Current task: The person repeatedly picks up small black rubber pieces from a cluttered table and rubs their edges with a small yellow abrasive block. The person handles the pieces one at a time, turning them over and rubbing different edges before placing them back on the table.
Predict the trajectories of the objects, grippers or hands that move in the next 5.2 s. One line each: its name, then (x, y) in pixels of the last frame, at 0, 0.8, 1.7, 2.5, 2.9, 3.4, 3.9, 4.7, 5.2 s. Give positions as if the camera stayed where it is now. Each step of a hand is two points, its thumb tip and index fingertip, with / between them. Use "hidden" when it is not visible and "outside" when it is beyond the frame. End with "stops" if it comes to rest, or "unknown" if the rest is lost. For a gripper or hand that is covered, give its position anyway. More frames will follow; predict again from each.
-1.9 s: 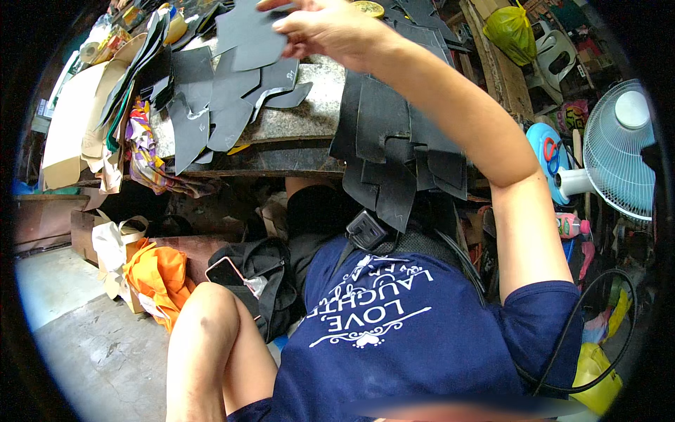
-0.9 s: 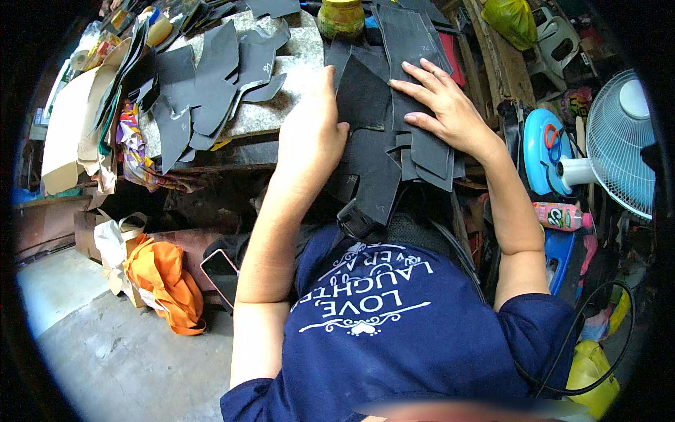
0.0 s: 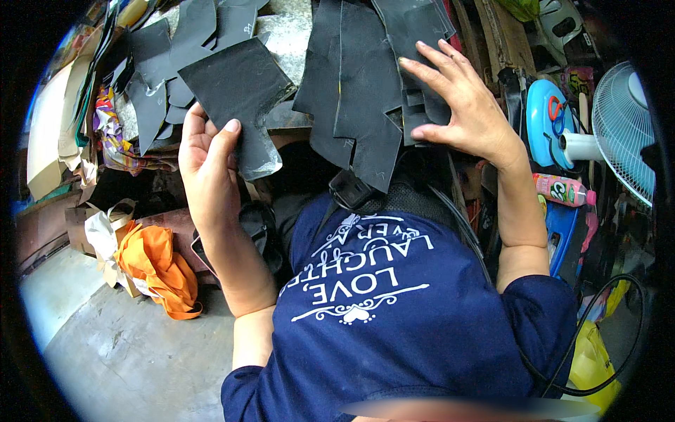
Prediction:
L-shaped black rubber piece with glued edge: (238, 93) (298, 115) (292, 111) (294, 107) (294, 101) (316, 98) (266, 99) (282, 91) (318, 54)
stack of long black yellow-backed panels: (420, 53) (430, 37) (479, 16) (422, 25) (438, 26) (420, 40) (447, 91) stops
bunch of long notched black panels: (355, 90) (355, 90) (355, 90) (355, 90) (355, 90) (355, 90) (352, 65) (352, 50) (517, 12)
left hand: (233, 121)/(216, 91) (289, 120)/(294, 101) (281, 115)/(285, 97) (283, 111)/(287, 94) (281, 107)/(285, 89) (308, 112)/(310, 96) (259, 110)/(264, 93) (272, 101)/(286, 72) (304, 80)/(278, 38)
right hand: (418, 120)/(406, 62) (448, 86)/(446, 56) (520, 58)/(509, 41) (432, 112)/(430, 60) (480, 87)/(472, 53) (433, 131)/(424, 70) (414, 123)/(400, 102) (369, 118)/(358, 67) (532, 91)/(535, 64)

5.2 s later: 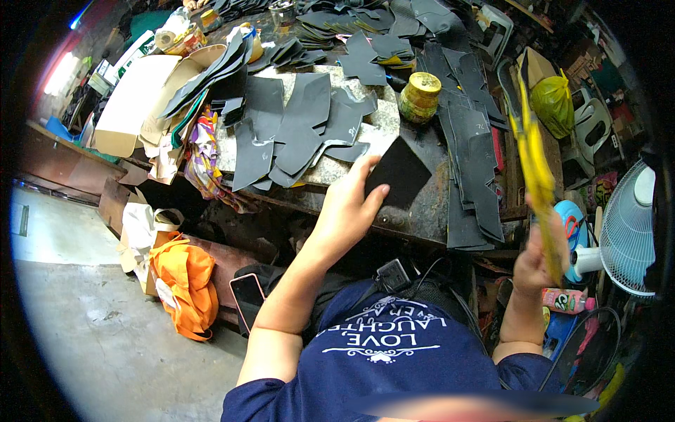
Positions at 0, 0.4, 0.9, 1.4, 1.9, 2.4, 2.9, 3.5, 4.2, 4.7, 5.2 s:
L-shaped black rubber piece with glued edge: (399, 172) (394, 164) (384, 173) stops
bunch of long notched black panels: (536, 169) (464, 165) (465, 168) (465, 168) (459, 169) (456, 153) (456, 144) (459, 166) stops
bunch of small black rubber pieces: (292, 53) (292, 53) (292, 53) (314, 49) (336, 63) (320, 60) stops
left hand: (384, 189)/(375, 150) (383, 180)/(377, 147) (289, 77)/(298, 69) (296, 62)/(302, 51) (316, 73)/(321, 65) (444, 243)/(452, 210) (447, 253)/(462, 206) (295, 65)/(276, 48) (292, 59)/(279, 50) (300, 77)/(306, 62) (315, 78)/(312, 71)
right hand: (537, 223)/(541, 205) (466, 229)/(459, 205) (470, 225)/(464, 203) (460, 226)/(459, 205) (485, 169)/(491, 155) (465, 151)/(475, 119) (473, 154)/(483, 120) (490, 186)/(495, 160) (498, 193)/(502, 170) (498, 193)/(499, 174) unknown

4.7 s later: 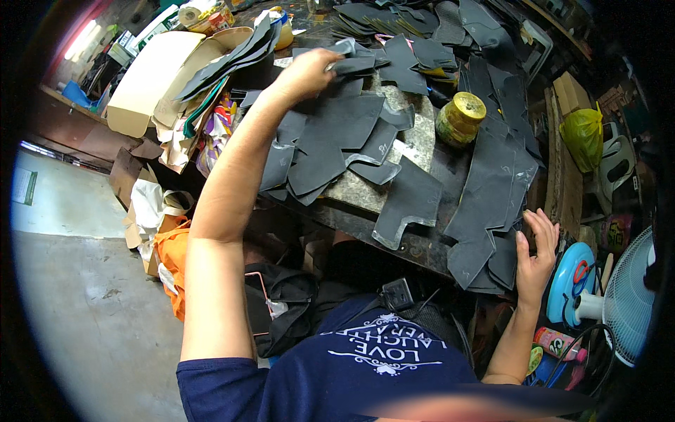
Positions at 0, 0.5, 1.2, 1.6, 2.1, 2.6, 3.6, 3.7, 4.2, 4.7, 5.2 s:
bunch of small black rubber pieces: (356, 65) (356, 65) (371, 55) (374, 56) hidden hidden hidden hidden hidden hidden hidden
small stack of black yellow-backed pieces: (402, 65) (402, 65) (402, 65) (402, 65) (409, 61) (407, 47) (409, 59) stops
left hand: (331, 73)/(339, 57) (348, 77)/(345, 68) (344, 66)/(345, 54) (353, 62)/(350, 43) (402, 91)/(402, 64) (379, 61)/(377, 58) (428, 52)/(416, 45) (435, 76)/(426, 50) (422, 65)/(418, 55) (465, 94)/(461, 81) (469, 81)/(476, 66)

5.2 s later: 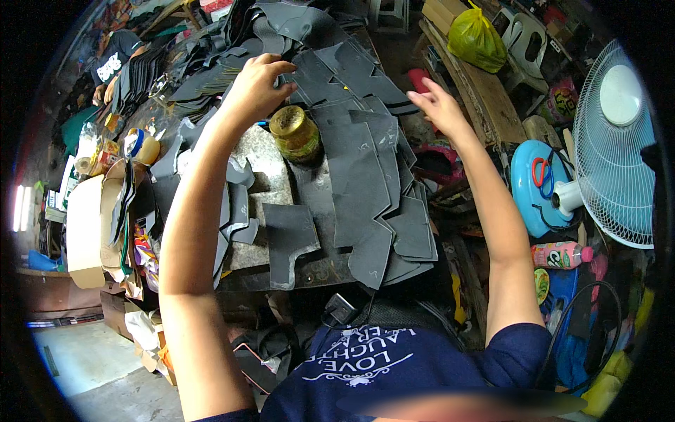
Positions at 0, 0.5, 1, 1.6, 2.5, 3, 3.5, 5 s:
L-shaped black rubber piece with glued edge: (289, 234) (289, 234) (289, 234) (289, 234) (289, 234) (289, 234) (289, 234) (214, 172)
bundle of black yellow-backed cutouts: (361, 74) (361, 74) (349, 68) (357, 53) (351, 64) (366, 37) (391, 60) (309, 168)
left hand: (293, 88)/(293, 68) (280, 221)/(291, 199) (275, 240)/(266, 223) (273, 240)/(269, 226) (271, 240)/(267, 227) (271, 240)/(267, 228) (261, 255)/(252, 239) (247, 204)/(226, 180)
right hand: (407, 98)/(421, 82) (398, 87)/(403, 76) (375, 87)/(384, 60) (379, 56)/(388, 46) (372, 92)/(388, 55) (404, 49)/(403, 42) (437, 72)/(414, 50) (401, 196)/(394, 120)

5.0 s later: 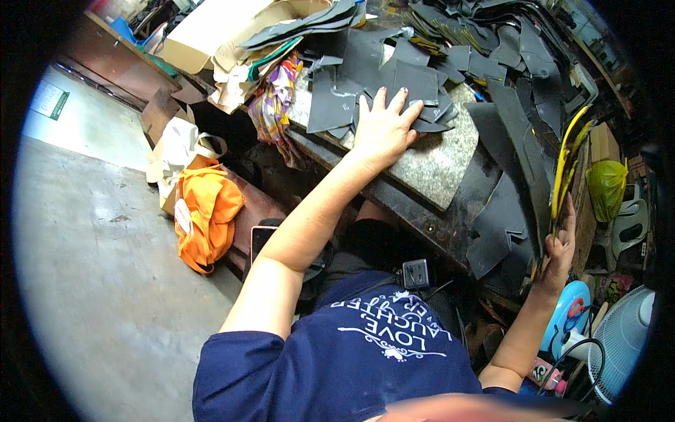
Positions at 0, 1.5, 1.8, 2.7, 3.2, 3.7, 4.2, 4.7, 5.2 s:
bundle of black yellow-backed cutouts: (536, 169) (519, 184) (528, 188) (554, 202) (603, 172) (544, 124) (554, 129) stops
stack of L-shaped black rubber pieces: (327, 44) (326, 35) (331, 45) (356, 24) (428, 112) (430, 114) (430, 108) stops
left hand: (415, 132)/(419, 101) (316, 49)/(314, 31) (326, 68)/(322, 51) (340, 45)/(338, 27) (399, 149)/(418, 121) (405, 157)/(421, 126) (420, 158)/(411, 114) (482, 165)/(472, 116) (512, 130)/(508, 108)
right hand: (551, 234)/(564, 189) (536, 240)/(552, 192) unknown

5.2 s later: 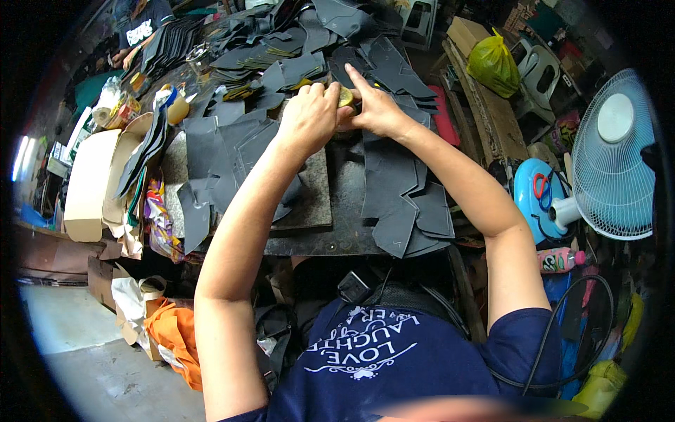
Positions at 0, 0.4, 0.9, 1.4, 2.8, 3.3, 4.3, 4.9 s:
L-shaped black rubber piece: hidden hidden hidden hidden (314, 216) (305, 212) (310, 192) (365, 63)
yellow jar lid: (342, 97) (323, 86) (307, 85) hidden hidden hidden hidden hidden
left hand: (348, 105)/(333, 88) (323, 82)/(316, 97) (320, 78)/(317, 91) (337, 101)/(313, 98) (304, 216)/(303, 201) (297, 214)/(294, 196) (297, 191)/(298, 178) (325, 169)/(303, 140)
right hand: (340, 123)/(349, 64) (345, 116)/(344, 65) (363, 93)/(340, 97) (379, 77)/(355, 79) (356, 179)/(335, 128) (371, 181)/(342, 174) (373, 220)/(340, 218) (394, 74)/(384, 33)

